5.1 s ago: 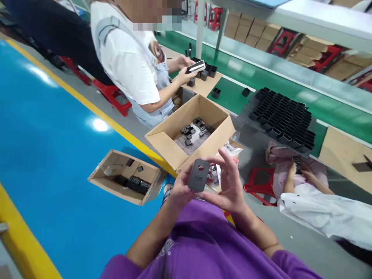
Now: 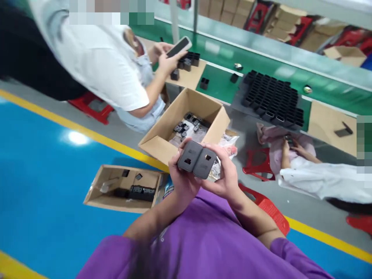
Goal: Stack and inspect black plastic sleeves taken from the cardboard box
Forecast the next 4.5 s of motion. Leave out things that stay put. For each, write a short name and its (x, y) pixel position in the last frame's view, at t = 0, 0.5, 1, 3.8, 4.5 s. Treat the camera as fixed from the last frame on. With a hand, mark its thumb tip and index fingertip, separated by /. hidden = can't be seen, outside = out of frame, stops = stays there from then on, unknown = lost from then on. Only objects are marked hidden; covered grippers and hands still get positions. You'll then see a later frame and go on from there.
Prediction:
black plastic sleeve: (204, 164) (240, 153) (248, 150) (242, 128) (268, 130)
black plastic sleeve: (189, 157) (227, 143) (236, 139) hidden (245, 136)
left hand: (178, 149)/(187, 140) (221, 132)/(227, 126) (231, 128)/(236, 124) (228, 115)/(237, 116) (263, 158)/(247, 105)
right hand: (193, 177)/(203, 147) (226, 164)/(247, 135) (234, 161)/(259, 132) (225, 159)/(268, 124) (281, 139)/(249, 120)

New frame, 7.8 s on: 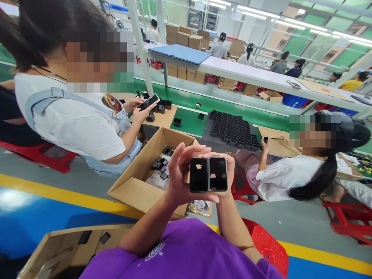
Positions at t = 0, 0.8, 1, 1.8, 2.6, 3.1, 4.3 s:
black plastic sleeve: (218, 174) (210, 170) (209, 169) (204, 168) (187, 163) (193, 168) (202, 160)
black plastic sleeve: (199, 174) (197, 177) (196, 178) (187, 173) (169, 168) (173, 172) (182, 165)

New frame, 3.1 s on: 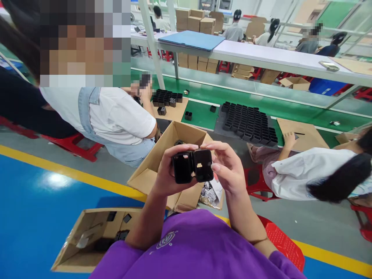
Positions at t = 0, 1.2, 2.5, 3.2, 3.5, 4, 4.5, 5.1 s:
black plastic sleeve: (203, 165) (214, 156) (217, 151) (215, 152) (214, 156) (206, 159) (188, 161) (199, 128)
black plastic sleeve: (183, 167) (192, 160) (202, 168) (202, 166) (196, 161) (196, 162) (183, 166) (196, 129)
left hand: (201, 182)/(187, 150) (210, 175)/(195, 146) (223, 197)/(209, 153) (223, 187)/(210, 150) (209, 175)/(203, 148) (209, 171)/(199, 152) (187, 164)/(184, 155) (182, 128)/(182, 125)
right hand: (211, 167)/(210, 151) (215, 163)/(214, 141) (208, 153)/(207, 137) (207, 150)/(203, 141) (214, 152)/(208, 141) (209, 155)/(200, 150) (185, 165)/(185, 164) (198, 130)/(198, 131)

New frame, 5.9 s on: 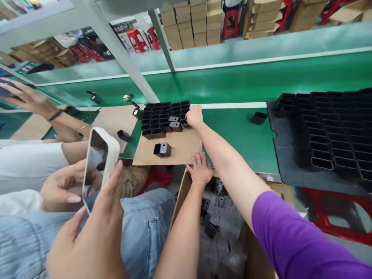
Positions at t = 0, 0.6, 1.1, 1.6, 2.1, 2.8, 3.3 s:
pair of black plastic sleeves: hidden (210, 207) (204, 204) (219, 218) hidden hidden hidden
left hand: (207, 165)/(204, 154) (208, 168)/(204, 160) (213, 202)/(203, 194) (219, 211)/(216, 203) unknown
right hand: (186, 116)/(185, 117) (254, 155)/(256, 144) stops

